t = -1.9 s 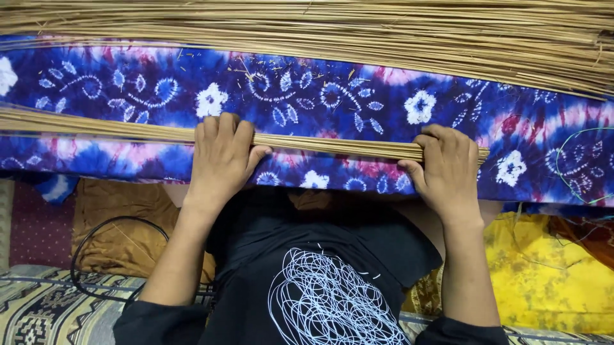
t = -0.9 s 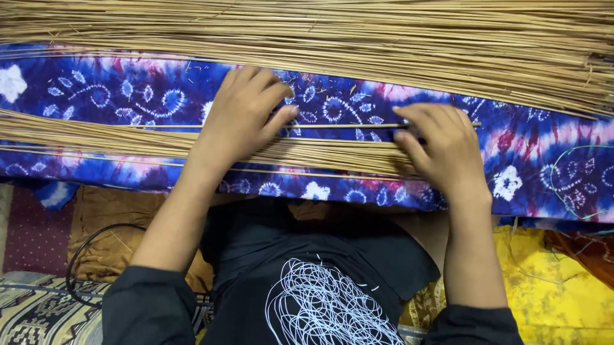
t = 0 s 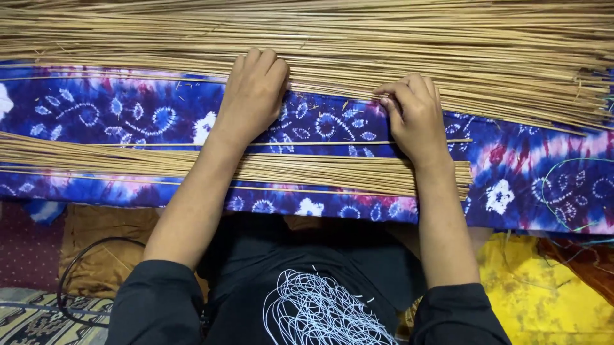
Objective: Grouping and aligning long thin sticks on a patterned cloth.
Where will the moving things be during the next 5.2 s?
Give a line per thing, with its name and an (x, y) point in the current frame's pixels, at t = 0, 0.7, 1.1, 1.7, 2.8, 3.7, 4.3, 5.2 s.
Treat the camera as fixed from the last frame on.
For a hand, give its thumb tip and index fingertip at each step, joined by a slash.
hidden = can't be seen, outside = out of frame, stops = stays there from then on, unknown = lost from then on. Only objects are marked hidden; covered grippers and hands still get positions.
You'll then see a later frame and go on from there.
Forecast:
single thin stick: hidden (278, 74) (253, 97) (243, 131) (239, 112) (238, 111) (239, 112) (238, 119)
left hand: (286, 78)/(283, 75) (283, 74)/(258, 81) (252, 100)/(241, 109) (289, 133)/(285, 134) (318, 116)/(313, 122) (318, 117)/(314, 119) (320, 119)/(310, 122) (323, 122)/(315, 130)
right hand: (382, 99)/(378, 92) (400, 86)/(400, 86) (418, 108)/(416, 111) (371, 139)/(374, 146) (354, 118)/(360, 124) (352, 121)/(356, 125) (351, 121)/(355, 127) (341, 131)/(362, 134)

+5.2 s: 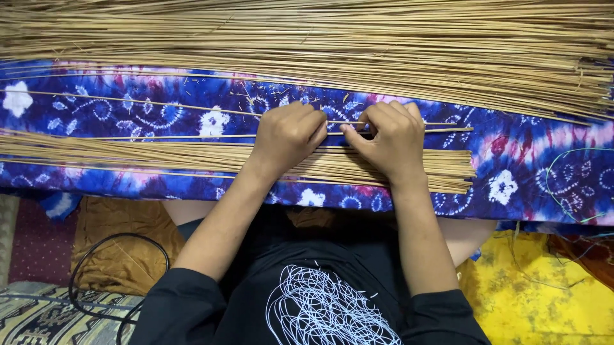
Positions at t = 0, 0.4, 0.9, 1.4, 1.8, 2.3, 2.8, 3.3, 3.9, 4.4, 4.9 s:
single thin stick: (240, 112) (241, 113) (241, 116) (241, 116) (240, 116) (243, 110) (247, 106) (260, 101) (276, 99) (290, 103) (311, 94)
left hand: (325, 116)/(318, 124) (329, 117)/(322, 122) (329, 119)/(323, 124) (327, 117)/(322, 124) (326, 122)/(321, 128) (325, 115)/(316, 121) (323, 111)/(313, 110) (321, 107)/(308, 109) (313, 99)/(299, 102) (313, 104)/(311, 104) (303, 95)/(291, 95)
right hand: (343, 124)/(365, 127) (353, 123)/(365, 131) (359, 120)/(370, 132) (355, 123)/(366, 132) (358, 122)/(370, 137) (352, 120)/(365, 130) (365, 112)/(363, 115) (361, 115)/(357, 112) (363, 112)/(358, 108) (368, 105)/(370, 104) (383, 95)/(387, 95)

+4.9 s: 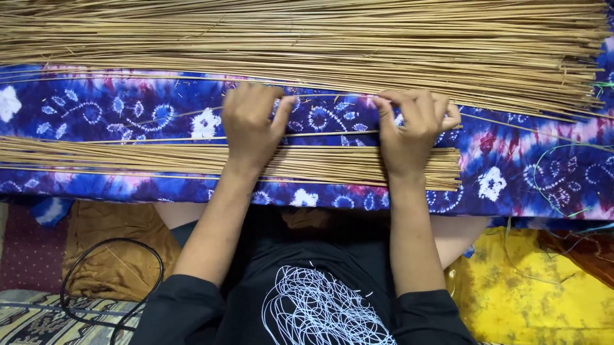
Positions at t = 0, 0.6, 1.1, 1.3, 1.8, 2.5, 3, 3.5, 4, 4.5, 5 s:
single thin stick: (302, 95) (317, 110) (295, 93) (289, 109) (261, 95) (245, 100) (243, 102) (269, 93) (305, 112) (316, 103) (331, 120)
left hand: (295, 96)/(283, 97) (315, 109)/(310, 111) (287, 91)/(272, 92) (315, 108)/(299, 110) (288, 95)/(278, 96) (275, 93)/(274, 101) (301, 103)/(300, 104) (292, 95)/(276, 93) (310, 110)/(295, 112) (279, 93)/(267, 106) (316, 116)/(300, 120)
right hand: (374, 95)/(378, 95) (351, 107)/(354, 105) (373, 97)/(376, 98) (345, 112)/(348, 114) (367, 100)/(367, 98) (363, 101)/(368, 103) (357, 106)/(358, 106) (378, 95)/(384, 102) (354, 112)/(359, 114) (378, 103)/(381, 106) (357, 116)/(361, 117)

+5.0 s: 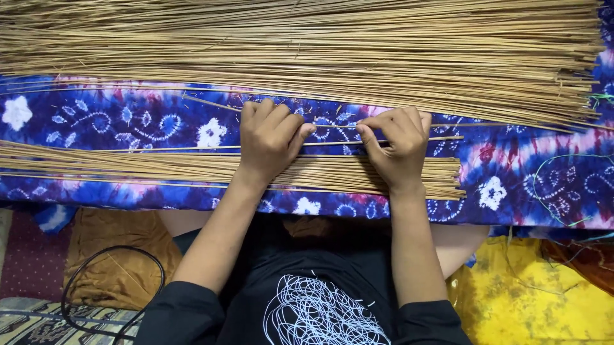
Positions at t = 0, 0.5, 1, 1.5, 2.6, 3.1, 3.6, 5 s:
bundle of thin sticks: (232, 169) (232, 169) (232, 169) (232, 169) (245, 160) (243, 165) (243, 167) (259, 156)
single thin stick: (331, 127) (313, 112) (262, 128) (249, 146) hidden hidden hidden hidden
left hand: (316, 122)/(300, 126) (292, 105)/(280, 110) (248, 126)/(235, 132) (278, 144)/(269, 145) (266, 149)/(249, 134) (264, 146)/(248, 135) (264, 145)/(248, 137) (277, 168)/(250, 145)
right hand: (357, 122)/(360, 124) (370, 114)/(372, 116) (375, 128)/(374, 127) (372, 146)/(369, 145) (388, 188)/(391, 159) (383, 197)/(398, 179) (388, 200)/(400, 185) (405, 180)/(401, 156)

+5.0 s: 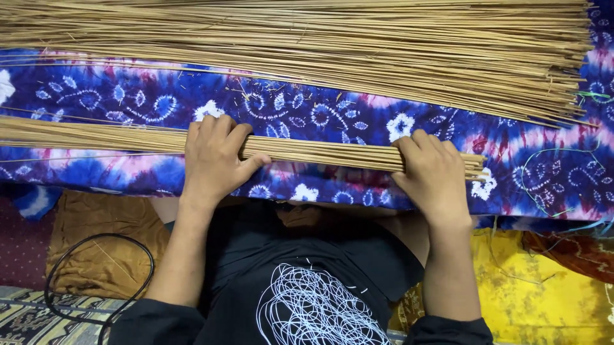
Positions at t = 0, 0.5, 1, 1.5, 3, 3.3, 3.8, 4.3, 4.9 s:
bundle of thin sticks: (264, 148) (256, 140) (247, 146) (268, 139) (271, 151) (279, 153) (276, 154) stops
left hand: (275, 159)/(247, 134) (263, 123)/(239, 141) (254, 127)/(241, 149) (299, 119)/(277, 136) (266, 127)/(245, 149) (266, 158)/(240, 147) (259, 157)/(236, 148) (259, 165)/(245, 140) (325, 156)/(320, 158)
right hand: (403, 172)/(401, 148) (378, 156)/(398, 126) (564, 157)/(525, 105) (502, 170)/(472, 129) (377, 170)/(385, 147) (394, 169)/(407, 152) (392, 172)/(396, 153) (391, 167)/(384, 146) (389, 169)/(381, 150)

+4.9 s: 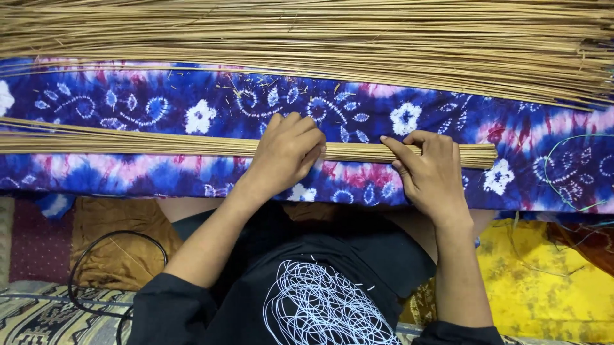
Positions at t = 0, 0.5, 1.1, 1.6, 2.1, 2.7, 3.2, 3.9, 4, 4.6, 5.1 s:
bundle of thin sticks: (271, 149) (271, 146) (265, 146) (259, 145) (254, 152) stops
single thin stick: hidden hidden hidden hidden hidden hidden hidden (269, 53) (265, 77) (261, 123) (256, 117)
left hand: (323, 147)/(319, 150) (296, 131)/(296, 152) (299, 150)/(290, 136) (306, 163)/(296, 127) (312, 70)/(306, 62) (294, 60)/(291, 57) (296, 62)/(293, 63) (274, 46)/(264, 57) (301, 77)/(285, 78) (290, 124)/(275, 129) (258, 111)/(241, 116)
right hand: (391, 160)/(383, 140) (390, 159)/(384, 139) (388, 159)/(389, 137) (386, 162)/(392, 133) (373, 74)/(374, 67) (370, 72)/(370, 59) (372, 73)/(374, 57) (392, 55)/(399, 59) (374, 83)/(376, 81) (360, 126)/(358, 124) (381, 133)/(378, 127)

